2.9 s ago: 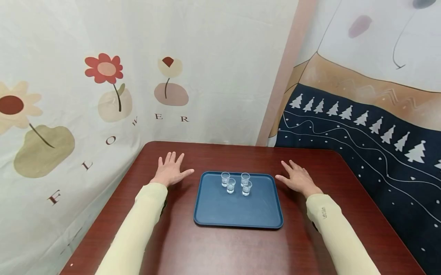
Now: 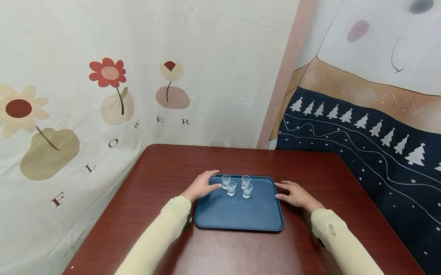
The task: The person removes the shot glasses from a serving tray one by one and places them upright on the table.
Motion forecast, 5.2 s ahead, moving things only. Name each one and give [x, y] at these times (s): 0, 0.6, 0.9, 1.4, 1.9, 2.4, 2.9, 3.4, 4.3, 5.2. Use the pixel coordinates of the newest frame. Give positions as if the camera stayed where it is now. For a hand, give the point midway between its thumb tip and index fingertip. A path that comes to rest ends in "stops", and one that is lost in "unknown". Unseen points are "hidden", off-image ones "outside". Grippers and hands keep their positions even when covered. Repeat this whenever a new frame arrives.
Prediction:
clear shot glass: [226, 182] [226, 182] [226, 181] [226, 181] [219, 175] [208, 169] [194, 167] [189, 172] stops
left hand: [214, 179] [218, 181] [219, 181] [220, 181] [213, 175] [202, 169] [188, 167] [183, 172] [179, 169] [205, 165]

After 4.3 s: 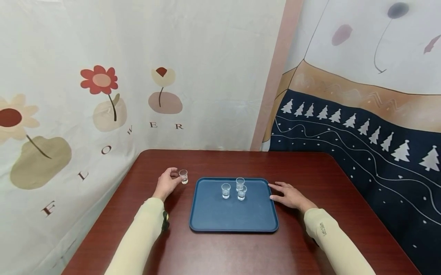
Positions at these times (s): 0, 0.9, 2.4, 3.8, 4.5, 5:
clear shot glass: [225, 191] [225, 191] [226, 190] [210, 181] [190, 182] [183, 184]
left hand: [173, 173] [198, 168] [219, 190] [204, 182] [184, 182] [177, 183]

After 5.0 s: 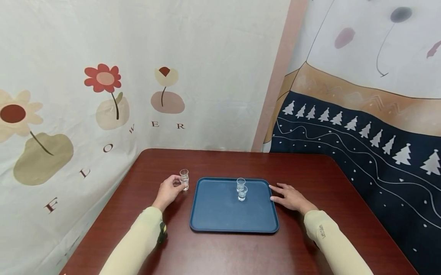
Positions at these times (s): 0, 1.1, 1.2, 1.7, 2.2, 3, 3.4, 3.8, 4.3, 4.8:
left hand: [178, 182] [174, 181] [173, 179] [176, 163] [194, 162] [221, 182] [228, 190] [234, 193] stops

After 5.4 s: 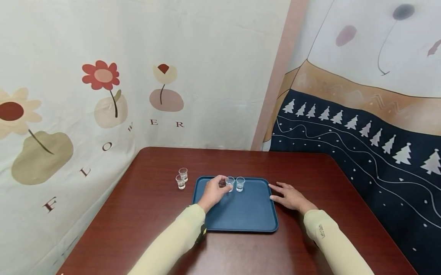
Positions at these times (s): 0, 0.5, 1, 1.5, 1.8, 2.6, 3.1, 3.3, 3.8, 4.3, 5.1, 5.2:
clear shot glass: [229, 184] [212, 181] [200, 182] [190, 185] [182, 190] [177, 191] stops
left hand: [224, 184] [206, 181] [194, 181] [185, 185] [176, 188] [170, 190] [169, 185] [169, 180] [183, 168] [204, 168] [224, 178] [226, 179]

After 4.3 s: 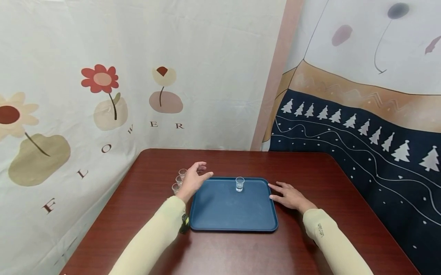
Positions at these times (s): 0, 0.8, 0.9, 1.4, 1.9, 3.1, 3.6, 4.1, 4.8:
clear shot glass: [239, 184] [239, 184] [239, 184] [239, 184] [240, 184] [234, 180] [226, 179] [212, 182] [189, 197]
left hand: [203, 169] [224, 178] [225, 179] [232, 183] [234, 184] [228, 180] [221, 179] [206, 181] [183, 197]

